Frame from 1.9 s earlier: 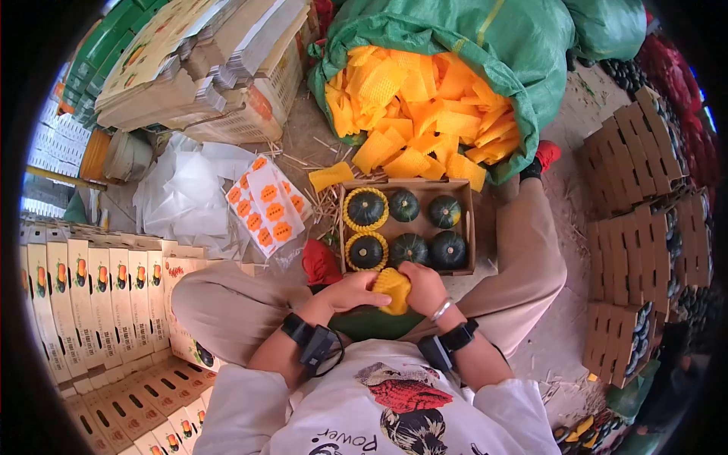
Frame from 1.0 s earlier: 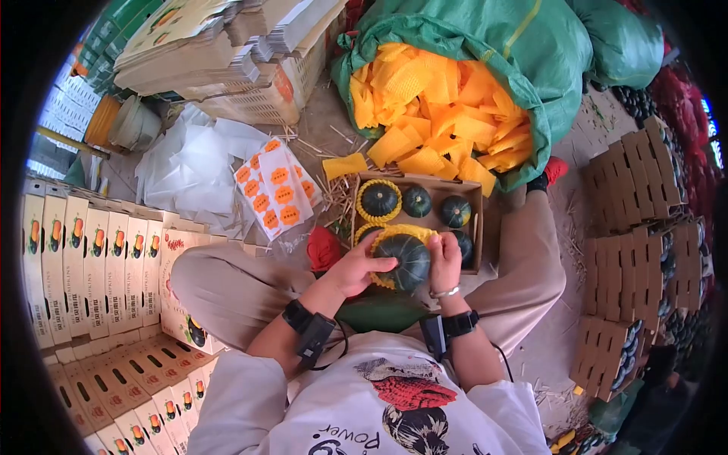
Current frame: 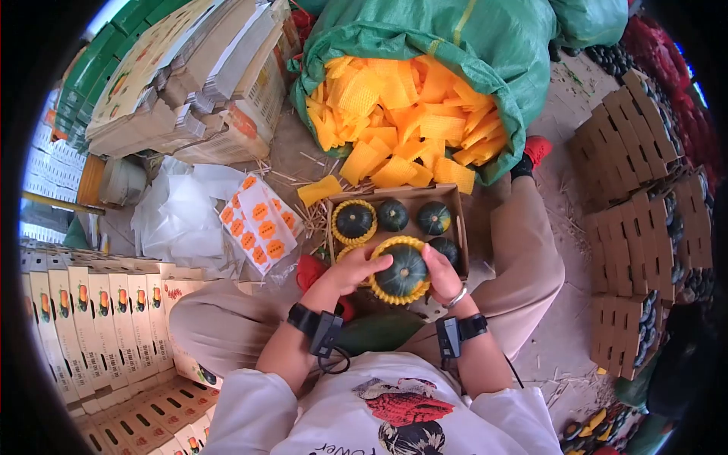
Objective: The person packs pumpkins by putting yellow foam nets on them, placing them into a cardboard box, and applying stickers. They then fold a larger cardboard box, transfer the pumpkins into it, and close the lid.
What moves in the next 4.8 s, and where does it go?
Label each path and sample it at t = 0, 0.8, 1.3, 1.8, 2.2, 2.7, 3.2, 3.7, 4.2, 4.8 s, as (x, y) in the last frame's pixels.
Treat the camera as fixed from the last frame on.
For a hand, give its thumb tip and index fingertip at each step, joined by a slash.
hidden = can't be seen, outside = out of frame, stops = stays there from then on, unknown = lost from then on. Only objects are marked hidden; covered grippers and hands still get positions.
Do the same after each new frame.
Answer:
dark green pumpkin: (400, 270) (396, 285) (389, 298) (383, 289) (386, 278) (401, 282) (400, 257) stops
yellow foam net: (399, 273) (384, 262) (401, 272) (402, 278) (388, 273) (404, 284) (407, 257) (403, 247) stops
yellow foam net: (320, 190) (320, 190) (320, 190) (320, 190) (320, 190) (320, 190) (320, 190) (323, 187) (344, 256) (376, 275)
left hand: (390, 258)/(388, 241) (395, 290)/(395, 262) (368, 301)/(395, 275) (375, 287)/(387, 263) (383, 280)/(373, 250) (401, 293)/(383, 250) (408, 275)/(414, 241) (307, 179)/(305, 168) (349, 237)/(350, 223) (373, 274)/(375, 261)
right hand: (424, 245)/(407, 246) (404, 282)/(408, 275) (429, 266)/(401, 262) (418, 271)/(416, 258) (417, 261)/(425, 251) (424, 251)/(397, 253) (440, 252)/(443, 240) (402, 277)/(400, 234) (393, 242)/(409, 211) (392, 266)/(394, 260)

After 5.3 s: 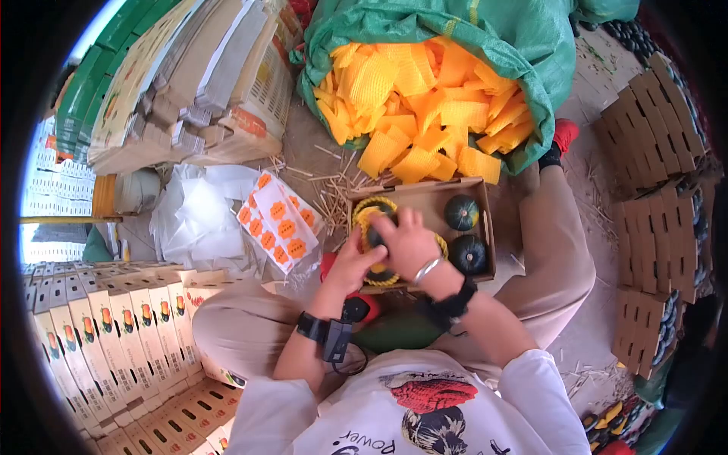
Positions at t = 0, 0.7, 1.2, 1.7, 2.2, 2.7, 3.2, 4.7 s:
dark green pumpkin: (381, 231) (397, 283) (414, 210) (423, 209) (418, 212) stops
dark green pumpkin: (462, 213) (462, 213) (462, 213) (462, 213) (462, 213) (462, 213) (462, 213) (440, 293)
yellow foam net: (371, 233) (397, 289) (425, 213) (427, 209) (418, 211) stops
yellow foam net: (415, 166) (415, 166) (415, 166) (415, 166) (433, 238) (445, 298) (424, 280) (433, 297)
left hand: (380, 250)/(370, 223) (393, 291)/(388, 257) (421, 209)/(416, 186) (433, 223)/(436, 194) (424, 252)/(411, 205) (420, 328)/(425, 314) (426, 283)/(426, 269) (424, 300)/(439, 270)
right hand: (387, 258)/(381, 218) (416, 269)/(405, 256) (424, 242)/(423, 228) (453, 187)/(453, 175) (454, 225)/(455, 193) (458, 283)/(453, 283) (447, 285)/(446, 280) (451, 272)/(434, 268)

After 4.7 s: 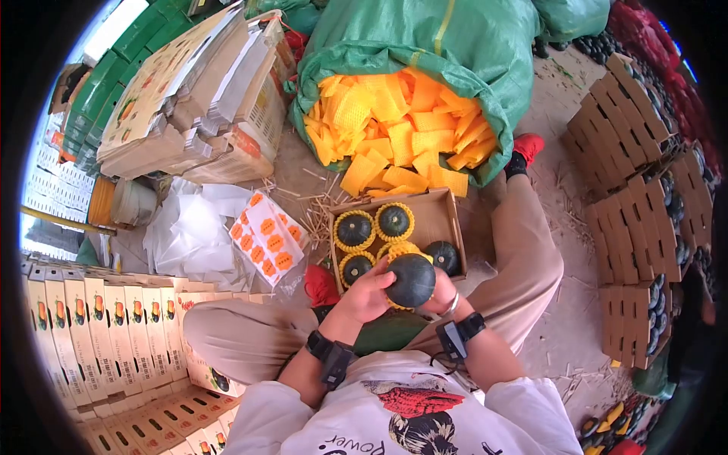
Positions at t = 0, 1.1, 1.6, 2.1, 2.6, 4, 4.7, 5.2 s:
dark green pumpkin: (409, 280) (435, 215) stops
dark green pumpkin: (441, 258) (441, 258) (441, 258) (441, 258) (441, 258) (396, 295) (451, 253) (441, 255)
yellow foam net: (404, 284) (437, 215) (430, 217) stops
yellow foam net: (448, 180) (448, 180) (438, 160) (381, 322) (394, 296) (395, 297) (457, 256) (450, 254)
left hand: (391, 277)/(406, 255) (440, 230)/(446, 203) (403, 246)/(392, 223) (397, 302)/(394, 291) (390, 295)/(396, 283) (390, 301)/(384, 266) (459, 264)/(455, 228) (451, 269)/(451, 237)
right hand: (417, 259)/(402, 256) (461, 229)/(461, 230) (456, 172)/(453, 149) (404, 301)/(399, 286) (412, 294)/(418, 286) (422, 269)/(412, 266) (467, 262)/(473, 256) (463, 268)/(467, 269)

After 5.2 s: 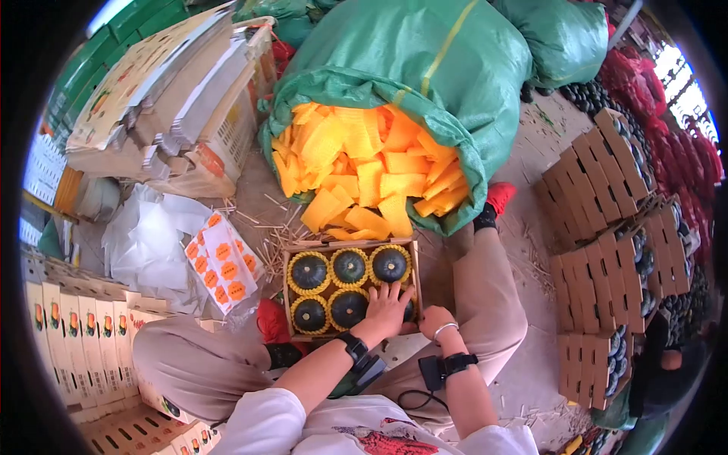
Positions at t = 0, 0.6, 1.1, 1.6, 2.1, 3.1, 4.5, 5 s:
white sheet with a few orange stickers: (227, 260) (228, 252) (235, 260) (337, 295) (299, 336) (256, 305) (275, 291) (241, 283)
orange sticker: hidden hidden hidden (315, 301) (293, 364) (304, 268) stops
orange sticker: hidden hidden hidden (309, 339) (284, 333) (243, 322) (348, 256) (346, 263)
orange sticker: hidden hidden hidden (287, 374) (284, 396) (243, 352) (253, 337) (242, 316)
left hand: (408, 322)/(410, 290) (234, 244)/(229, 240) (221, 254)/(224, 257) (285, 351)/(293, 339) (283, 341)/(282, 341) (224, 303)/(218, 289) (244, 325)/(236, 306) (227, 302)/(218, 291)
right hand: (420, 320)/(424, 320) (387, 322)/(388, 292) (386, 283)/(387, 280) (310, 310)/(324, 281) (286, 347)/(285, 331) (298, 288)/(292, 266) (345, 268)/(345, 266) (331, 283)/(330, 259)

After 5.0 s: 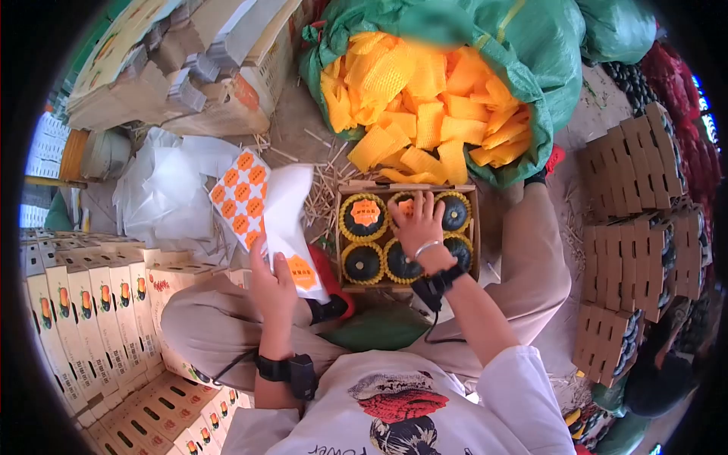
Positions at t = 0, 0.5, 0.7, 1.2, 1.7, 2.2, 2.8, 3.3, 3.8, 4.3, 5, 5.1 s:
white sheet with a few orange stickers: (290, 231) (312, 247) (334, 222) (272, 207) (104, 183) (172, 189) stops
full sheet of orange stickers: (242, 198) (242, 198) (242, 198) (242, 198) (242, 198) (242, 198) (256, 201) (280, 214) (364, 259) (380, 310) (406, 389) (396, 377)
orange sticker: (299, 272) (386, 252) (410, 247) (449, 210) stops
left hand: (279, 256)/(267, 243) (350, 306)/(348, 278) (335, 296)/(340, 272) (265, 257)/(244, 231) (135, 207)/(127, 207) (243, 230)/(235, 241) (259, 236)/(250, 237) (360, 212)/(351, 206) (412, 286)/(404, 272) (408, 316)/(395, 301) (365, 358)/(351, 347) (364, 358)/(359, 344)
right hand: (394, 230)/(394, 204) (367, 306)/(362, 297) (430, 247)/(429, 246) (444, 219)/(450, 203) (436, 220)/(442, 194) (435, 224)/(437, 197) (421, 290)/(423, 260) (531, 215)/(529, 195) (378, 314)/(382, 298) (413, 310)/(411, 303) (350, 363)/(347, 353) (359, 358)/(352, 350)

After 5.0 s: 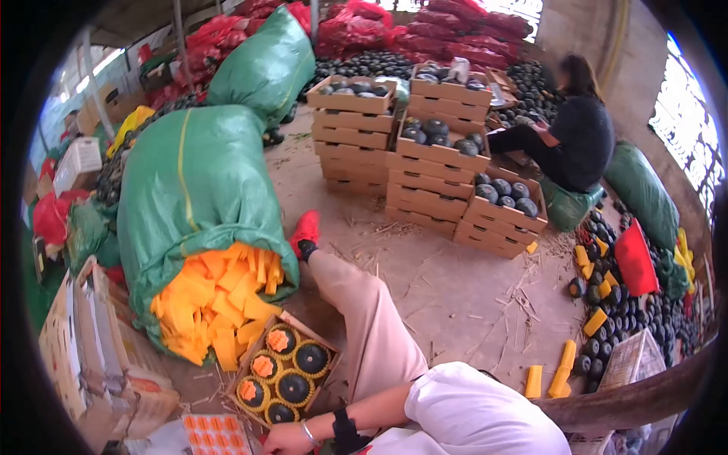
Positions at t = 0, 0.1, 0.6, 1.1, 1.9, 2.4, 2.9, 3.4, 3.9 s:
full sheet of orange stickers: (216, 437) (215, 437) (209, 437) (204, 443) outside (185, 452) (208, 451) (207, 454) outside
orange sticker: hidden hidden (286, 351) (304, 354) stops
left hand: (270, 453)/outside (273, 453)/(275, 451) outside outside outside outside outside (260, 449)/(266, 446) (274, 450)/(283, 453)
right hand: outside outside (295, 355)/(296, 354) (311, 365)/(313, 362) (269, 443)/(268, 443) (291, 397)/(287, 394) (283, 441)/(267, 431) (277, 453)/(261, 443) (285, 453)/(282, 452)

